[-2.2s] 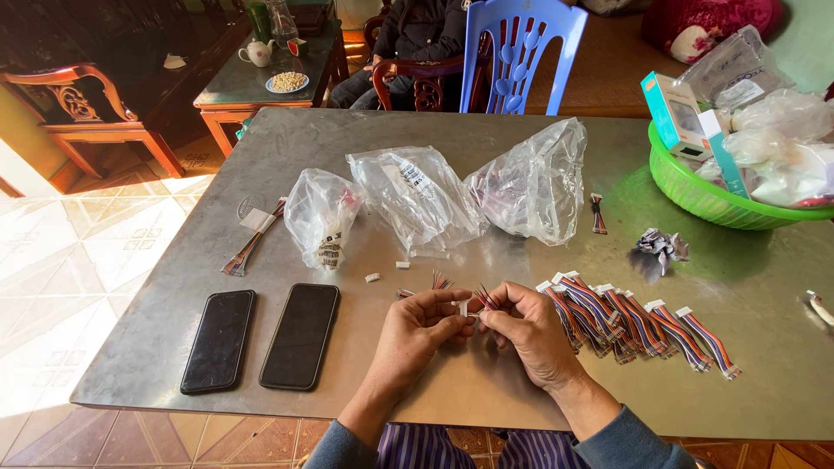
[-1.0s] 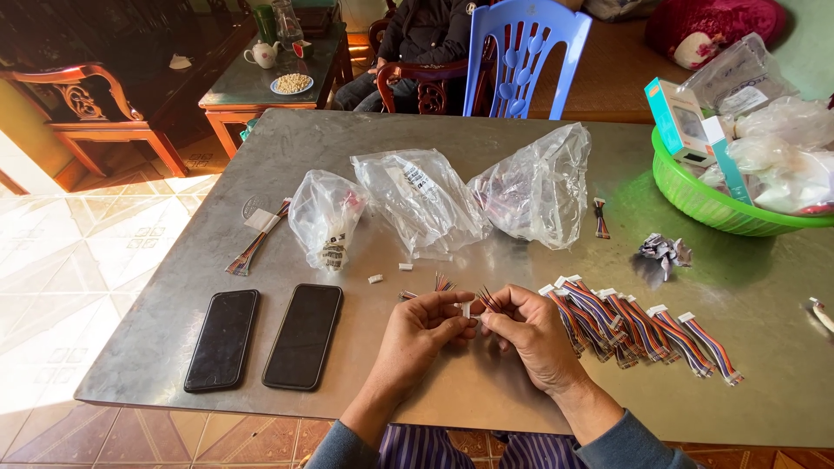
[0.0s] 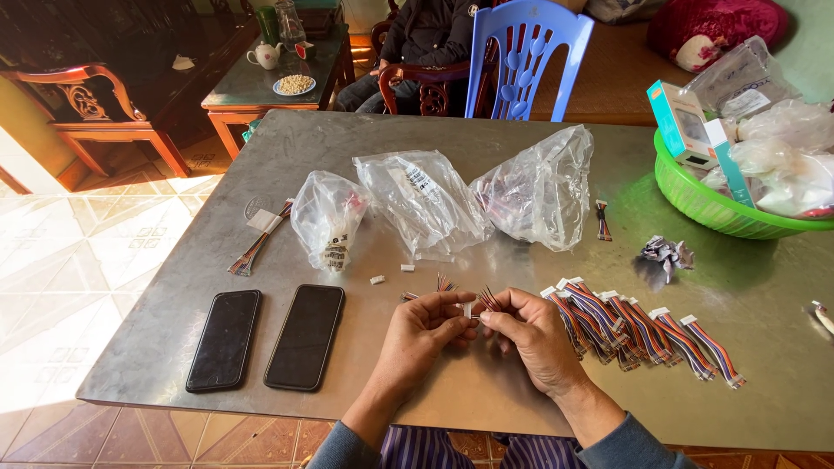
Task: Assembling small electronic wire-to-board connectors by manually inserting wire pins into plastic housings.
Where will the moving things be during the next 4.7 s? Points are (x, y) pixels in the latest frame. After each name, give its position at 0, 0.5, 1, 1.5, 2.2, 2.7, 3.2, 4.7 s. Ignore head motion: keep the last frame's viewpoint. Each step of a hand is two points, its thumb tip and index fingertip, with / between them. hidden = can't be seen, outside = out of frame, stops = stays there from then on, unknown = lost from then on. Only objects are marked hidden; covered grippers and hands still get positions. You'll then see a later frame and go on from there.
left hand: (469, 320)/(477, 297) (466, 320)/(477, 299) (466, 317)/(475, 296) (462, 316)/(473, 293) (461, 317)/(471, 293) (463, 316)/(472, 295) (464, 318)/(472, 303) (465, 310)/(468, 317)

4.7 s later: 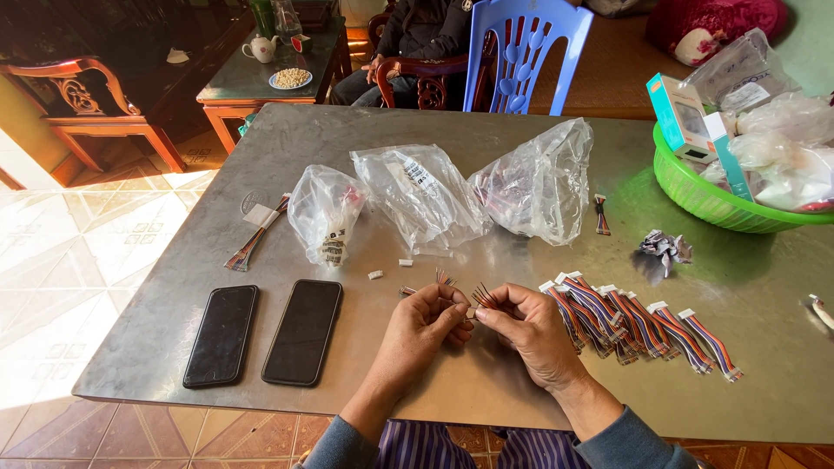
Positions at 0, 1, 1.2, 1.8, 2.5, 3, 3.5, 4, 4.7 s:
left hand: (464, 304)/(467, 311) (468, 316)/(474, 297) stops

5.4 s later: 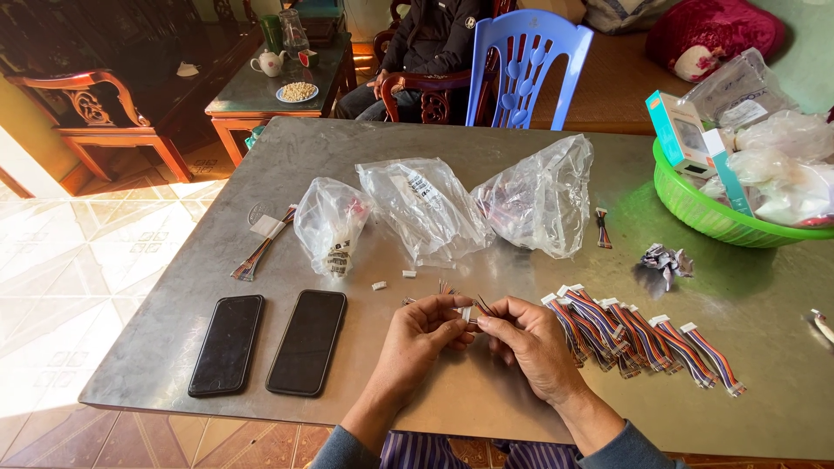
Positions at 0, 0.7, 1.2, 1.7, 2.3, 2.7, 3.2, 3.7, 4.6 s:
left hand: (463, 321)/(473, 303) (466, 323)/(477, 306) (466, 317)/(469, 310) (465, 318)/(472, 311) (464, 311)/(467, 317) (464, 311)/(466, 321) (467, 314)/(469, 323) (471, 323)/(475, 318) (470, 329)/(473, 311)

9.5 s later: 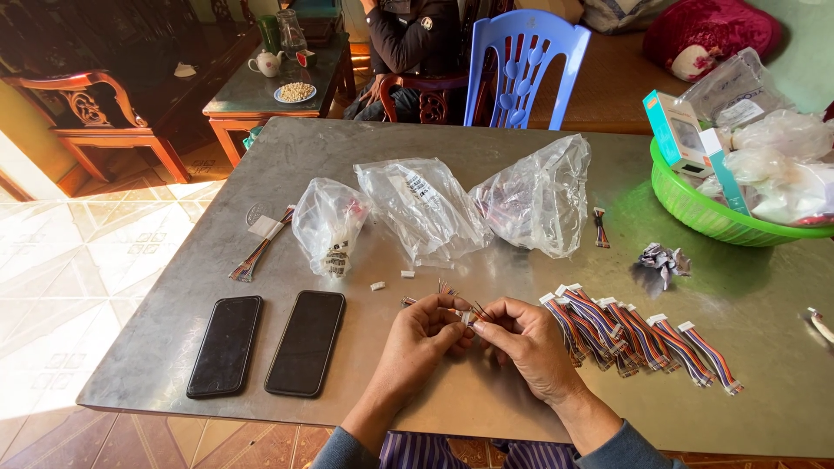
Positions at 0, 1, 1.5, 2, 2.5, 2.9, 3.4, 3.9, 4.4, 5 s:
right hand: (475, 324)/(473, 330) (477, 322)/(476, 331) (477, 327)/(477, 330) (481, 323)/(481, 329) (483, 323)/(485, 329) (487, 326)/(492, 332) (488, 325)/(492, 332) (486, 325)/(492, 333) (483, 325)/(489, 331) (483, 323)/(485, 328)

